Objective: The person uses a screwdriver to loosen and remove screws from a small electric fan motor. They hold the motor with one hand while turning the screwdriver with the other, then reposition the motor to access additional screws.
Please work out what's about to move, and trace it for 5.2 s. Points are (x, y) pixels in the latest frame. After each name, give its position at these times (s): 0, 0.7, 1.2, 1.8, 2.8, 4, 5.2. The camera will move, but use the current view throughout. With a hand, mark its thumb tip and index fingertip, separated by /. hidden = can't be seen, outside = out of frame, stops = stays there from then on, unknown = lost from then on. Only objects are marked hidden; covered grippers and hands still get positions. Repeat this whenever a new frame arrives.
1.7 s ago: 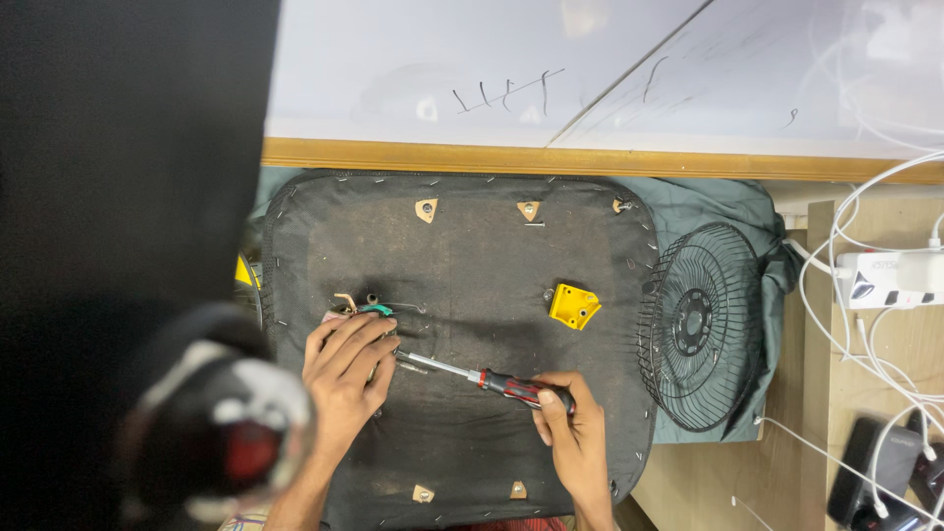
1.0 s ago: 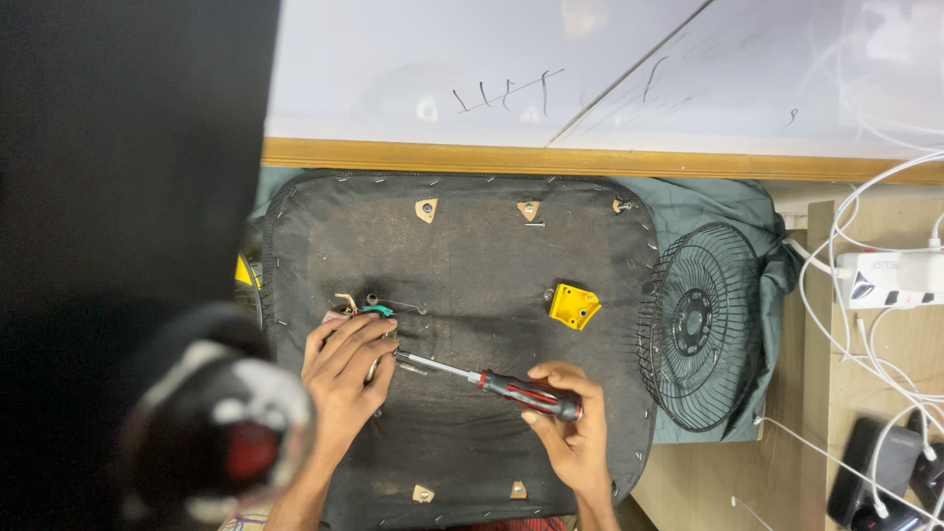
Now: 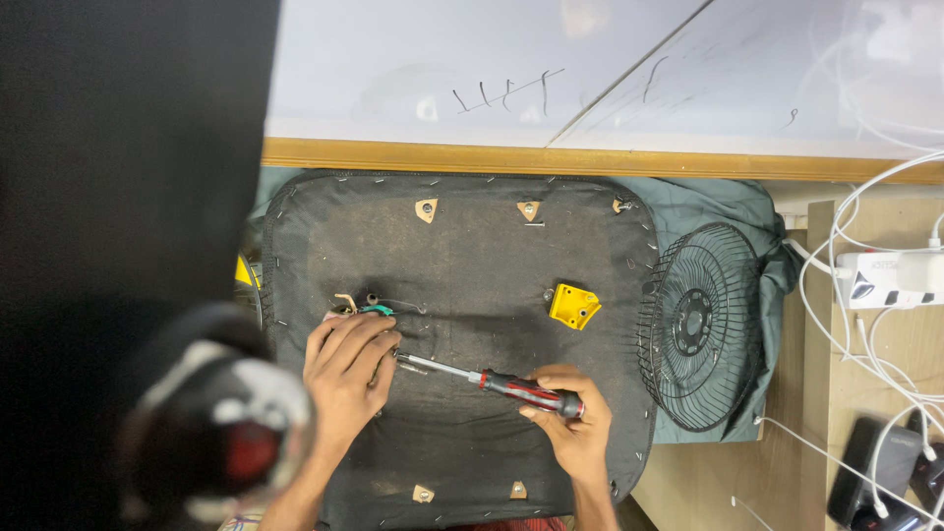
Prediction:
red and black screwdriver: (491, 382) (519, 428) (511, 419) (510, 421) (492, 421) (515, 446) (498, 431)
small metal fan motor: (360, 351) (472, 389) (508, 369) (503, 366) (445, 328) (444, 335) (444, 313)
left hand: (389, 346)/(393, 337) (454, 389)/(456, 381) (468, 417)/(477, 389) (466, 391)/(451, 378) (439, 351)/(416, 357) (457, 381)/(459, 376) (462, 351)/(466, 345)
right hand: (522, 409)/(542, 383) (484, 424)/(499, 368) (502, 406)/(526, 360) (485, 404)/(526, 360) (499, 384)/(501, 364) (595, 421)/(571, 413) (500, 455)/(485, 449)

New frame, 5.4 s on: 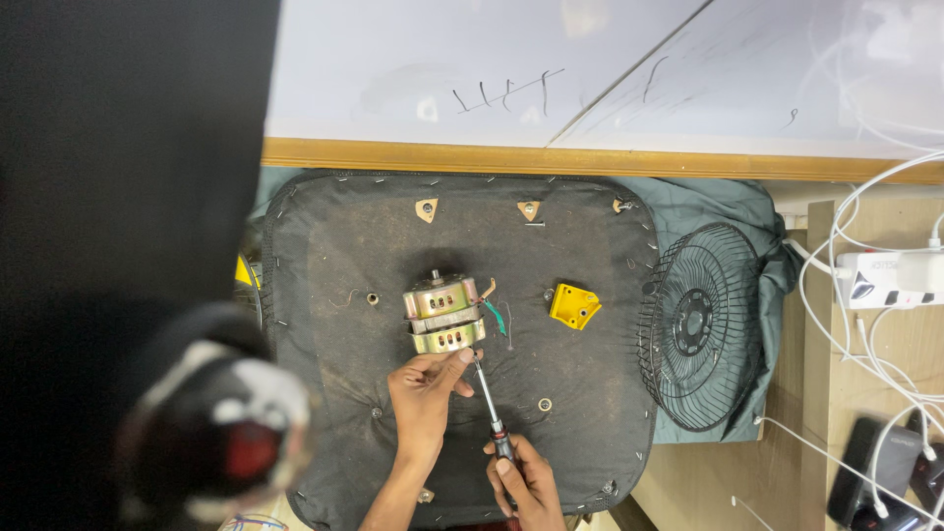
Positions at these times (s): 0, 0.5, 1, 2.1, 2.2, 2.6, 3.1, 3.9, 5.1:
red and black screwdriver: (499, 432) (498, 432) (495, 435) (513, 418) (516, 417) (502, 409) (494, 395) (497, 397) (503, 400)
small metal fan motor: (444, 316) (444, 316) (444, 316) (449, 313) (448, 313) (440, 300) (429, 290) stops
left hand: (465, 355)/(467, 348) (465, 354)/(467, 348) (464, 354)/(466, 351) (466, 362)/(451, 347) (480, 366)/(453, 327) (440, 334)/(467, 289) (430, 326)/(458, 283) (437, 329)/(458, 287) (433, 333)/(456, 287)
right hand: (501, 454)/(488, 452) (500, 456)/(487, 455) (496, 460)/(487, 454) (508, 458)/(506, 426) (518, 452)/(510, 419) (516, 436)/(496, 415) (495, 416)/(481, 410) (504, 420)/(493, 396) (537, 423)/(510, 406)

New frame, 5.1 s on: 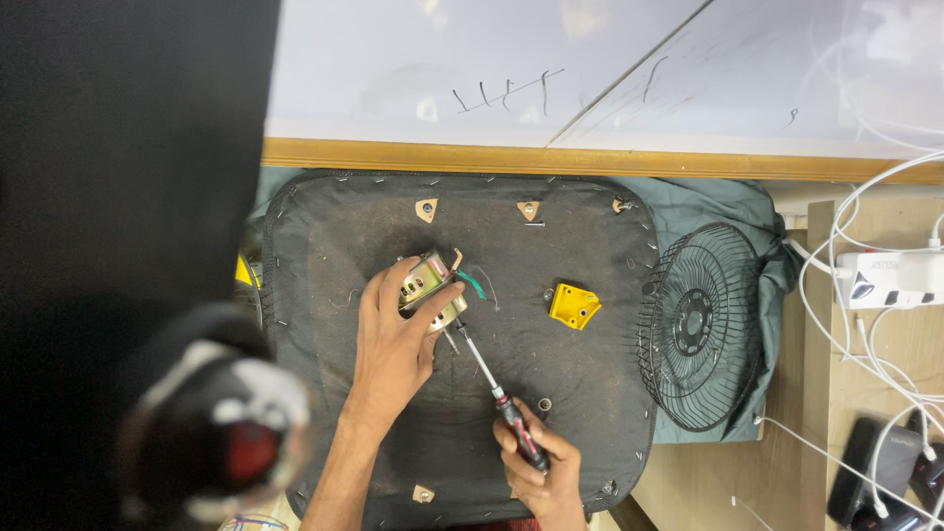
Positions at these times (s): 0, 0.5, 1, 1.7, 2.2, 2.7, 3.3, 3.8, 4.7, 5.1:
red and black screwdriver: (503, 400) (491, 401) (486, 404) (504, 398) (509, 396) (511, 396) (501, 387) (507, 396) (507, 396) (514, 380)
left hand: (433, 332)/(456, 287) (428, 332)/(454, 286) (431, 333)/(456, 290) (426, 335)/(453, 287) (428, 332)/(467, 319) (452, 341)/(466, 319) (437, 318)/(453, 308) (444, 325)/(461, 314) (443, 330)/(461, 314) (454, 312)/(462, 303)
right hand: (537, 422)/(509, 405) (496, 426)/(510, 414) (510, 429)/(481, 424) (511, 422)/(514, 395) (542, 423)/(524, 402) (533, 424)/(521, 400) (511, 424)/(523, 411) (540, 425)/(521, 402) (536, 425)/(522, 403) (528, 416)/(543, 401)

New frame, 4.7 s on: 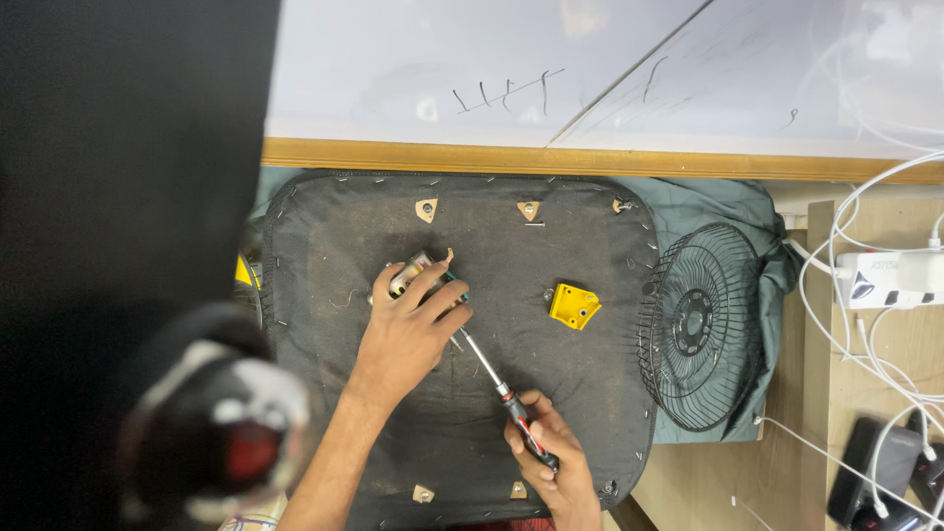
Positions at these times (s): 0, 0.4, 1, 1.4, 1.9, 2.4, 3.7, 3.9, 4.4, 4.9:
red and black screwdriver: (507, 395) (514, 379) (510, 387) (516, 384) (519, 376) (522, 370) (546, 355) (547, 348) (547, 364) (556, 367)
small metal fan motor: (423, 294) (421, 291) (420, 291) (420, 291) (420, 291) (420, 289) (413, 298) (437, 328) (451, 335) (453, 339)
left hand: (444, 329)/(461, 313) (455, 311)/(463, 303) (455, 307)/(465, 293) (455, 305)/(463, 293) (456, 303)/(462, 293) (460, 301)/(463, 295) (449, 333)/(448, 316) (402, 332)/(419, 315) (454, 338)/(453, 305) (473, 371)/(440, 307)
right hand: (537, 424)/(522, 403) (528, 415)/(543, 400) (531, 411)/(525, 393) (522, 407)/(535, 397) (561, 399)/(537, 387) (537, 407)/(551, 387) (599, 389)/(585, 376) (591, 387)/(584, 372) (592, 392)/(586, 371) (600, 390)/(597, 368)

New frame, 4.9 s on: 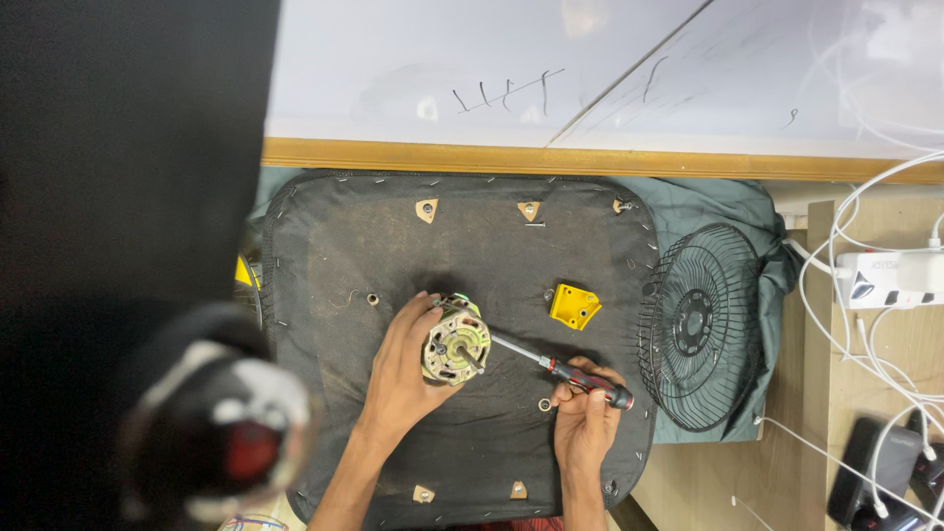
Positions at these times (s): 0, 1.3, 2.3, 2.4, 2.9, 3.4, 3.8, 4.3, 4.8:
red and black screwdriver: (556, 367) (549, 358) (549, 376) (552, 374) (532, 367) (513, 367) (490, 343) stops
small metal fan motor: (453, 339) (404, 342) (426, 346) (428, 348) (386, 329) stops
left hand: (473, 370)/(440, 306) (357, 317)/(422, 313) (444, 373)/(399, 323) (456, 371)/(396, 324) (403, 361)/(368, 312) (424, 339)/(375, 296) (422, 339)/(376, 299) stops
right hand: (600, 390)/(597, 368) (602, 387)/(590, 363) (613, 395)/(600, 369) (609, 395)/(601, 369) (586, 392)/(584, 368) (571, 383)/(566, 365) (549, 359)/(545, 344) (558, 366)/(536, 350) (525, 374)/(531, 363)

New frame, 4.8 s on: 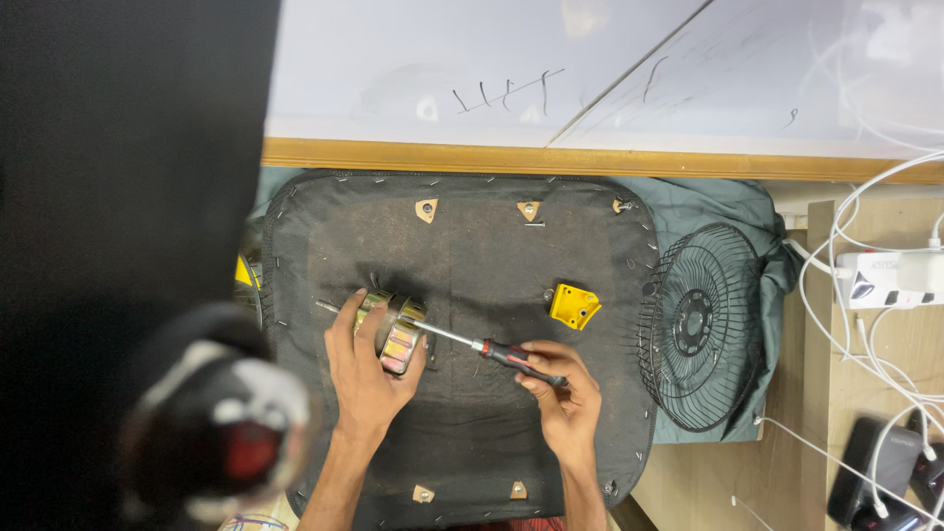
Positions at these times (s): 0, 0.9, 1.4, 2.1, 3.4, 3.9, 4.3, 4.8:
right hand: (525, 374)/(531, 363) (536, 384)/(539, 357) (529, 389)/(546, 367) (530, 396)/(555, 369) (538, 391)/(554, 366) (534, 388)/(542, 367) (538, 378)/(537, 362) (553, 364)/(529, 356)

